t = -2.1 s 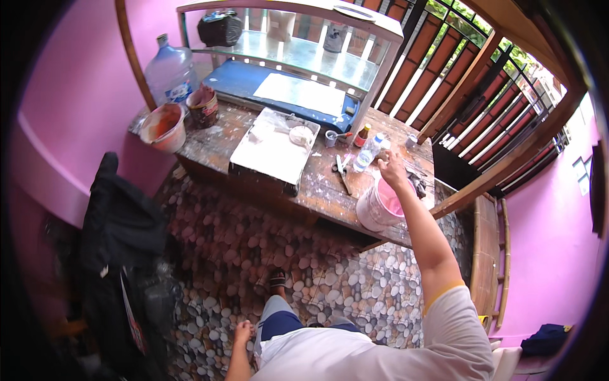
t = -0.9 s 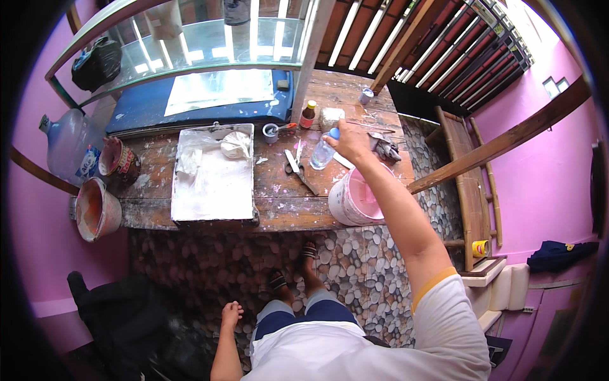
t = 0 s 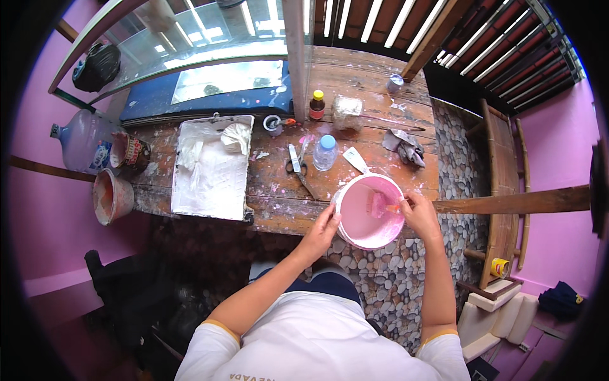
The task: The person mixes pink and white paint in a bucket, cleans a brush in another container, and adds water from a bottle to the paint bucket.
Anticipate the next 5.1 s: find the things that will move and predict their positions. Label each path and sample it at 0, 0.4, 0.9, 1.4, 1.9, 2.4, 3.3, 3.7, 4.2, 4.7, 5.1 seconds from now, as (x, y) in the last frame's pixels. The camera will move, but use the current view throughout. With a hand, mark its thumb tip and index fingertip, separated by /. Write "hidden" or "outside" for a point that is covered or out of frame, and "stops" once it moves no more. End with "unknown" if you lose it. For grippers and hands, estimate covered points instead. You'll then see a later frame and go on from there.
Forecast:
pink paint bucket: (369, 211) (337, 228) (289, 221) stops
plastic bag of white paint: (236, 137) (236, 137) (236, 137) (236, 137) (236, 137) (236, 137) (232, 134) (210, 140) (198, 198) (246, 227) (279, 242)
left hand: (338, 217)/(335, 206) (306, 233)/(302, 216) (256, 222)/(262, 211) (212, 187)/(210, 185) (205, 164)/(197, 162) (220, 151)/(216, 142) (227, 132)/(226, 129) (206, 129)/(204, 126) (173, 183)/(174, 177) (228, 191)/(231, 191) (268, 214)/(269, 213)
right hand: (402, 199)/(402, 199) (377, 217)/(379, 217) (330, 209)/(335, 209) (341, 216)/(345, 215) (357, 224)/(357, 222) (353, 221)/(356, 218) (358, 231)/(359, 226) (328, 220)/(335, 211) (250, 187)/(246, 141) (288, 218)/(260, 206) (284, 261)/(282, 236)

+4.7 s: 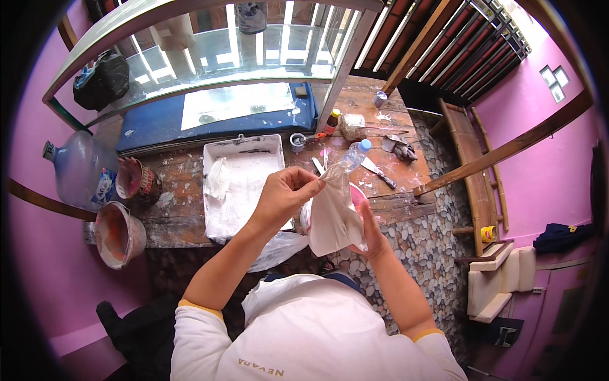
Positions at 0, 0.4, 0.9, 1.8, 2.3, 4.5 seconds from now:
plastic bag of white paint: (334, 214) (352, 226) (361, 233) (359, 226) (357, 224) (346, 225)
left hand: (321, 183)/(319, 184) (339, 205)/(335, 206) (344, 221)/(343, 221) (342, 229)/(348, 226) (341, 229)/(349, 223) (355, 212)/(357, 215)
right hand: (365, 198)/(325, 203) (364, 237)/(343, 228) (362, 252)/(352, 235) (370, 245)/(366, 231) (369, 240)/(365, 227) (366, 239)/(368, 226)

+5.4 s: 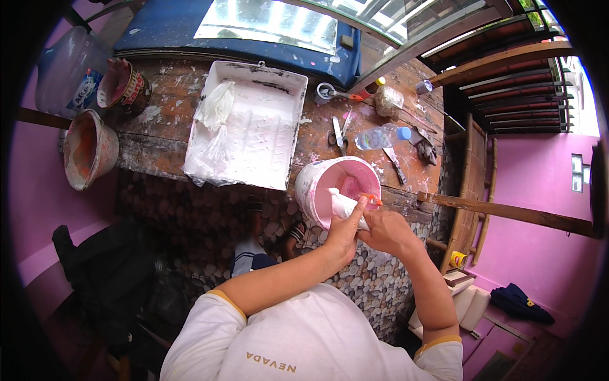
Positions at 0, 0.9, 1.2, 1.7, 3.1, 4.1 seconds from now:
left hand: (363, 199)/(362, 200) (358, 199)/(359, 200) (356, 199)/(357, 199) (353, 195)/(355, 196) (350, 200)/(357, 199) (342, 203)/(352, 201)

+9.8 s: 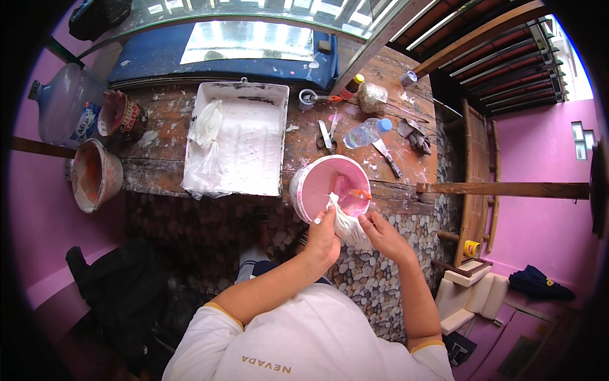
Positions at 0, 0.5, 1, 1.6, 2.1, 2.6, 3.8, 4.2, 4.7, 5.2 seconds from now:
paintbrush with orange handle: (353, 191) (353, 192) (353, 185) (373, 188) (358, 190) (358, 190) (368, 185) (370, 186) (375, 192) (364, 195)
right hand: (354, 224)/(363, 220) (358, 196)/(371, 190) (361, 191)/(364, 184) (412, 203)/(413, 190) (390, 203)/(390, 192) (398, 192)/(395, 187) (415, 188)/(408, 185) (413, 192)/(408, 188) (418, 201)/(410, 197) (406, 209)/(398, 205)

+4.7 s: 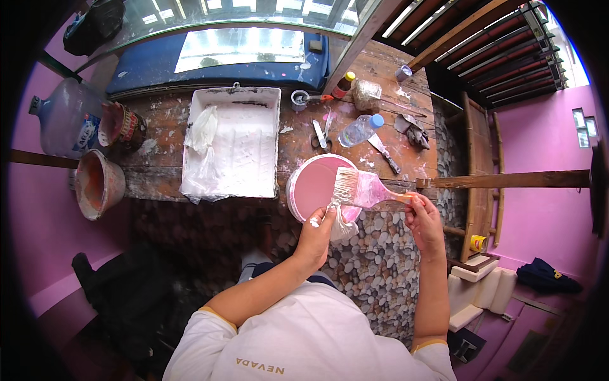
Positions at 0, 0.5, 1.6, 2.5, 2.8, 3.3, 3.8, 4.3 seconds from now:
paintbrush with orange handle: (370, 190) (359, 192) (358, 200) (371, 196) (373, 197) (358, 193) (338, 195) (342, 196)
plastic bag of white paint: (342, 225) (341, 225) (340, 226) (340, 227) (336, 228) (295, 244) (238, 133) (265, 94)
left hand: (333, 208)/(340, 208) (330, 206)/(338, 208) (330, 204)/(335, 210) (330, 204)/(335, 210) (327, 208)/(333, 214) (300, 239)/(306, 238) (242, 110)/(247, 114) (269, 79)/(271, 83)
right hand: (415, 197)/(408, 193) (403, 205)/(395, 202) (403, 218)/(395, 216) (419, 212)/(412, 209) (416, 211)/(409, 209) (401, 203)/(394, 202) (369, 197)/(367, 197) (365, 202)/(366, 201)

